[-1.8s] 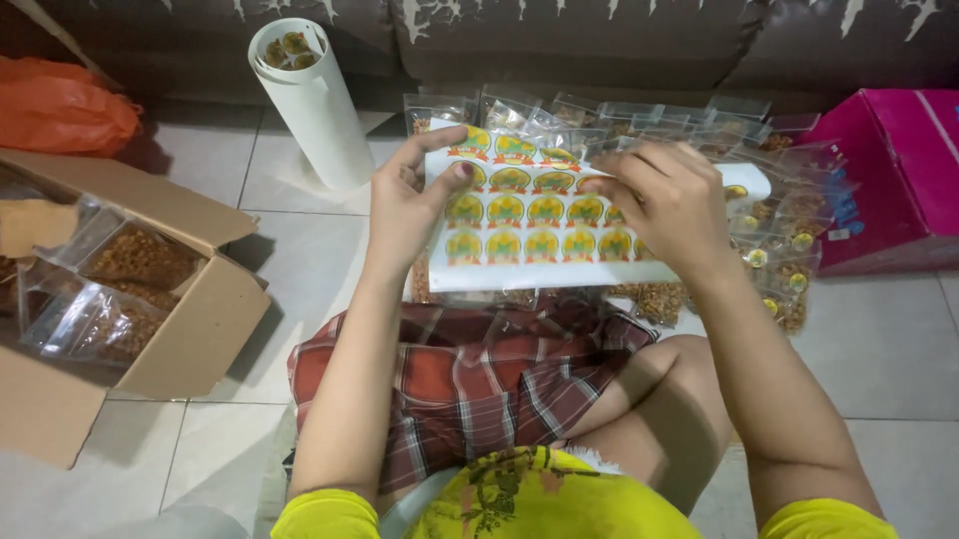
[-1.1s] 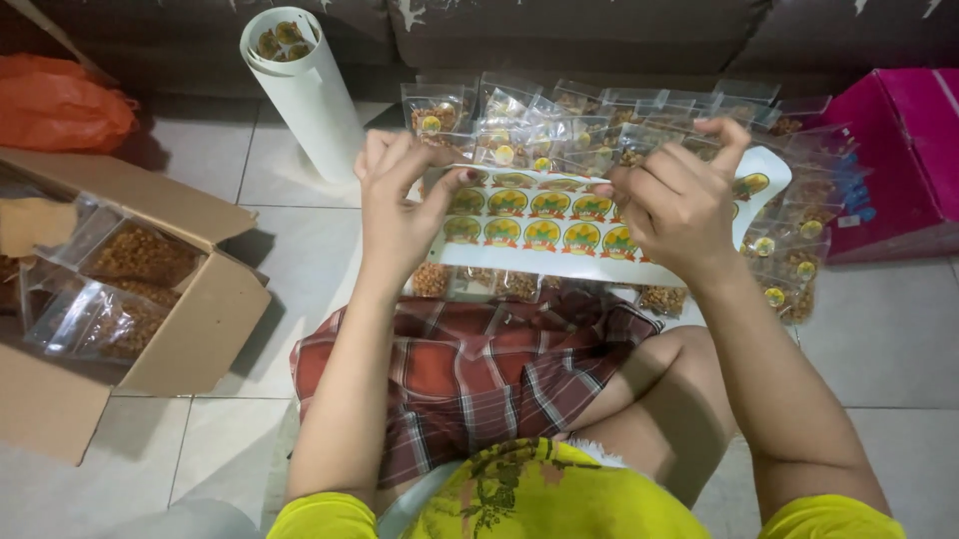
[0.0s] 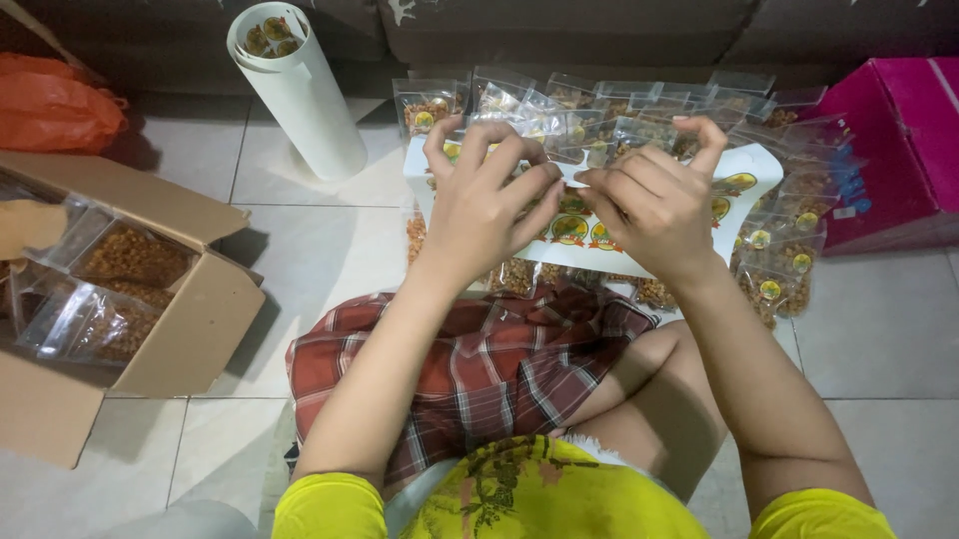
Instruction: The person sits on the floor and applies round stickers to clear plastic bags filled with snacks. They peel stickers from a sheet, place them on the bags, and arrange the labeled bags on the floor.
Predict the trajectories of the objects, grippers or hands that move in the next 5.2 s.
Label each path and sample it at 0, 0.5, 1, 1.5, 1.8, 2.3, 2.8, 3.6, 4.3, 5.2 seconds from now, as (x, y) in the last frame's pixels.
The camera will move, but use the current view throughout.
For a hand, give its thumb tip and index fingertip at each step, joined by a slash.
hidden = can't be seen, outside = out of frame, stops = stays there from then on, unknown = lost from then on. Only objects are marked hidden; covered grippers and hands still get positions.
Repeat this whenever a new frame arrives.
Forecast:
white sticker sheet: (577, 217) (576, 219) (577, 226) (579, 228) (575, 228) (574, 228) (569, 228) (538, 208) (528, 210) (450, 168)
round yellow sticker: hidden hidden hidden hidden hidden hidden hidden (538, 179) (546, 195) (576, 192)
left hand: (567, 175)/(555, 173) (558, 182)/(550, 180) (555, 183)/(550, 186) (545, 171)/(543, 165) (532, 159)/(533, 158) (525, 158)/(525, 162) (476, 211)/(483, 187) (474, 184)/(486, 183) (475, 196)/(493, 211) (384, 188)/(403, 202)
right hand: (576, 177)/(589, 177) (572, 183)/(585, 185) (569, 186)/(584, 190) (568, 192)/(577, 191) (567, 192)/(576, 191) (566, 196)/(575, 194) (573, 195)/(579, 193) (557, 178)/(550, 177) (569, 187)/(565, 192) (595, 193)/(607, 182)

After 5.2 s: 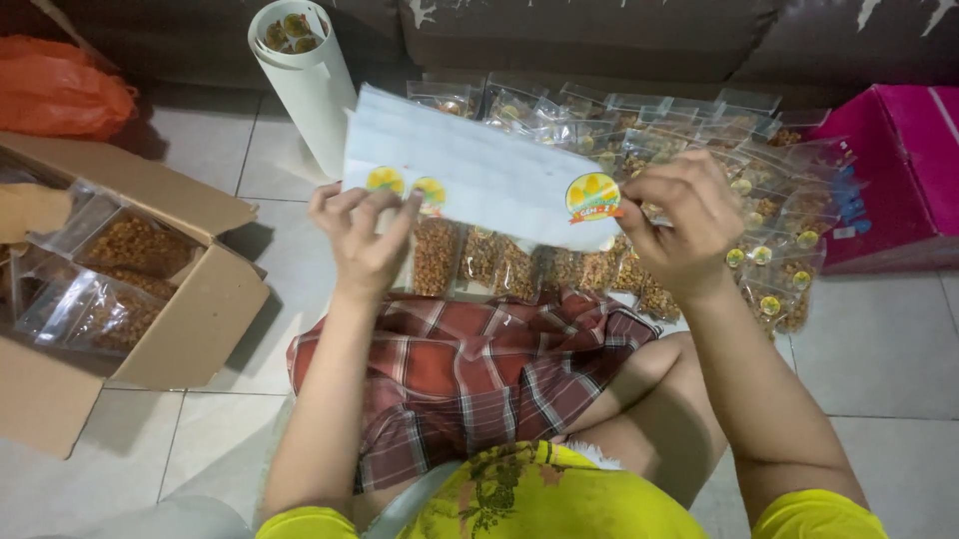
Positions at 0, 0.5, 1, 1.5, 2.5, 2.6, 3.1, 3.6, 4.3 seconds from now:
white sticker sheet: (472, 168) (320, 144) (323, 180) (358, 230) (358, 230) (358, 230) (358, 230) (337, 230) (333, 239)
round yellow sticker: (593, 198) (582, 222) (582, 227) (569, 229) (552, 225) (537, 215) (541, 200) (563, 194) (594, 193)
left hand: (402, 185)/(421, 199) (278, 267)/(294, 267) (296, 287)/(296, 283) (399, 212)/(397, 207) (525, 229)/(528, 225) (514, 222)/(515, 220) (458, 221)/(463, 212) (426, 270)/(429, 250) (430, 222)/(440, 215)
right hand: (613, 199)/(624, 189) (599, 223)/(615, 223) (594, 227)/(610, 226) (583, 227)/(602, 232) (570, 199)/(597, 180) (573, 185)/(586, 160) (553, 202)/(557, 193) (578, 203)/(581, 191) (607, 207)/(610, 193)

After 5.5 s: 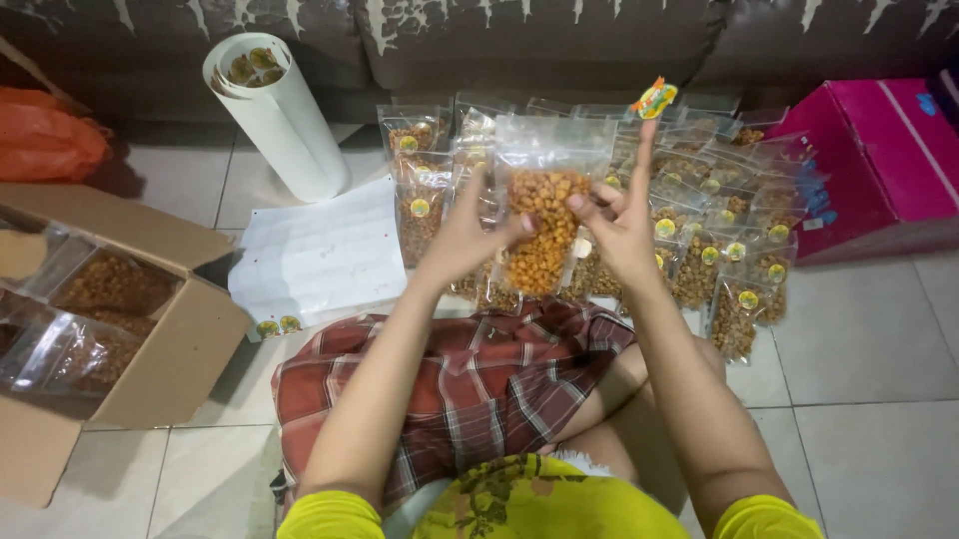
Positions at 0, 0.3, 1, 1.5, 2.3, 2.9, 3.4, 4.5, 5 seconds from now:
white sticker sheet: (319, 258) (319, 258) (319, 258) (319, 258) (319, 258) (319, 258) (319, 258) (298, 234) (288, 220)
round yellow sticker: (653, 99) (562, 149) (539, 189) (537, 192) (540, 203) (525, 198) (472, 212) (460, 200) (435, 220)
clear bag of snacks: (545, 207) (528, 197) (530, 197) (532, 195) (537, 201) (522, 193) (469, 217) (455, 206) (431, 227)
left hand: (542, 222)/(493, 157) (532, 225)/(513, 192) (531, 235)/(504, 178) (523, 215)/(499, 182) (519, 222)/(509, 201) (508, 216)/(505, 205) (438, 240)/(427, 215) (330, 289)/(348, 249) (303, 263)/(325, 221)
right hand: (569, 202)/(657, 126) (582, 185)/(586, 142) (540, 201)/(555, 187) (536, 201)/(554, 188) (544, 181)/(565, 188) (530, 205)/(560, 172) (481, 227)/(507, 181) (467, 209)/(496, 182) (440, 232)/(464, 215)

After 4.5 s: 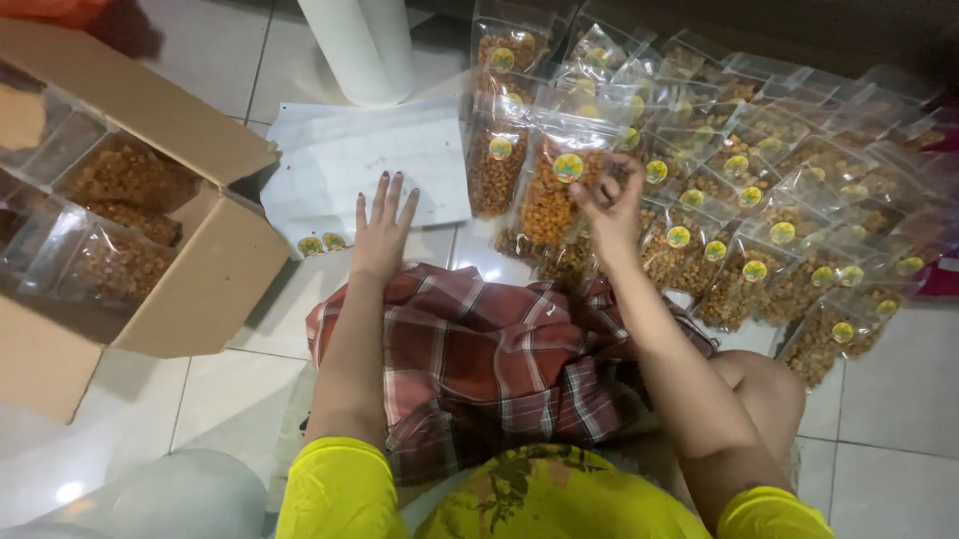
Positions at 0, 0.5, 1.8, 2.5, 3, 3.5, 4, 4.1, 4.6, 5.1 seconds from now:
white sticker sheet: (367, 168) (361, 152) (398, 177) (313, 168) (294, 187) (313, 133) stops
round yellow sticker: (568, 168) (518, 177) hidden hidden hidden hidden hidden hidden hidden hidden
clear bag of snacks: (560, 175) (512, 183) (465, 174) stops
clear bag of snacks: (123, 172) (123, 172) (123, 172) (123, 172) (123, 172) (123, 172) (95, 138) (86, 138) (205, 212) (436, 222)
left hand: (388, 233)/(416, 192) (366, 201)/(398, 157) (383, 184)/(366, 147) (247, 237)/(206, 217) (237, 235)/(221, 238) (192, 223)/(160, 218) (106, 211)/(32, 191) (102, 211)/(26, 193) (253, 246)/(229, 242) (423, 255)/(399, 221)
right hand: (575, 181)/(617, 155) (521, 192)/(552, 177) (486, 135)/(483, 125) (421, 148)/(408, 131) (270, 122)/(251, 106) (120, 101)/(87, 71) (117, 124)/(116, 100) (99, 125)/(99, 105) (220, 136)/(210, 92) (471, 243)/(478, 221)

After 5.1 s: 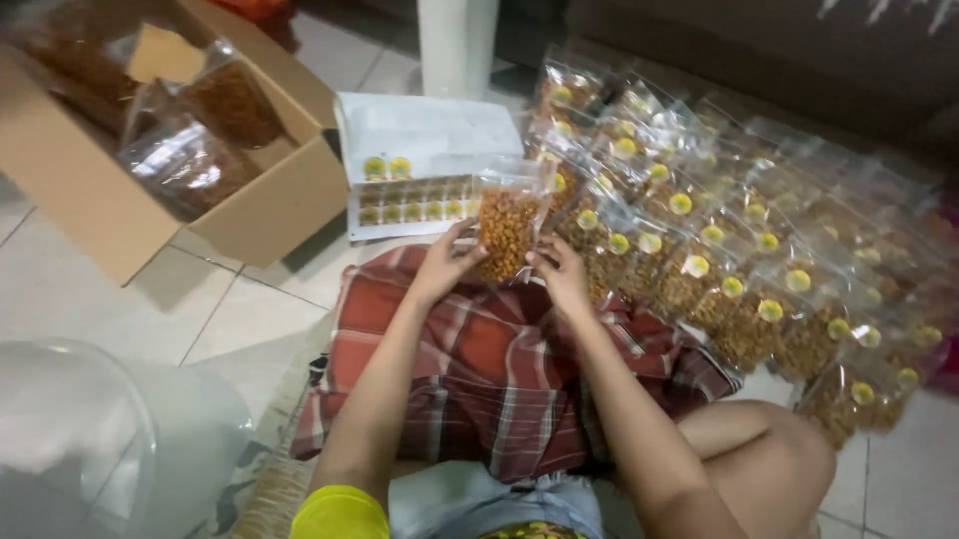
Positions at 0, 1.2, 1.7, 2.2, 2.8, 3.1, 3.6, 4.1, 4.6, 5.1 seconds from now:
white sticker sheet: (424, 162) (424, 144) (446, 142) (453, 141) (462, 139) (468, 139) (468, 141) (461, 154) (458, 159) (460, 168)
left hand: (490, 250)/(473, 219) (401, 181)/(398, 179) (400, 184)/(392, 180) (424, 193)/(404, 182) (416, 186)/(410, 178) (409, 184)/(412, 174) (412, 185)/(415, 183) (401, 181)/(406, 177) (396, 181)/(400, 176) (392, 182)/(398, 177)
right hand: (530, 255)/(540, 238) (450, 197)/(445, 171) (426, 181)/(424, 175) (436, 173)/(434, 172) (439, 178)/(436, 169) (439, 178)/(435, 165) (435, 180)/(427, 174) (433, 193)/(432, 190) stops

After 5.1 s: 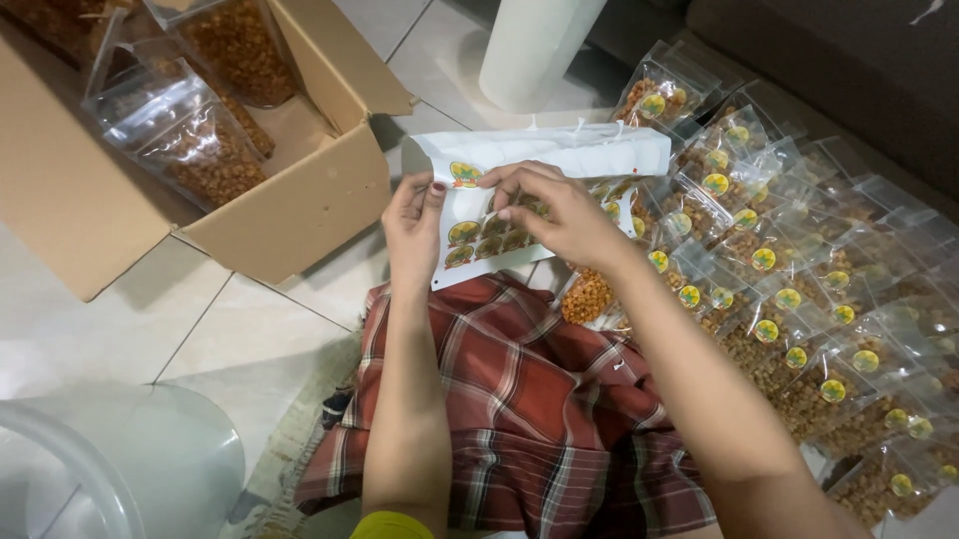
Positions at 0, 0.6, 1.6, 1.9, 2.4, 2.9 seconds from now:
white sticker sheet: (532, 187) (520, 194) (492, 199) (486, 181) (488, 190) (488, 190)
clear bag of snacks: (592, 287) (592, 287) (592, 287) (592, 287) (632, 293) (670, 288)
round yellow sticker: hidden hidden (557, 208) (665, 261) (747, 303) (743, 306)
left hand: (436, 185)/(444, 179) (436, 181)/(445, 174) (415, 181)/(403, 179) (429, 187)/(395, 168) (592, 258)/(587, 237) (627, 264)/(628, 252)
right hand: (501, 215)/(493, 211) (507, 223)/(504, 221) (551, 217)/(555, 202) (668, 257)/(670, 240) (762, 319)/(767, 300) (761, 315)/(764, 300)

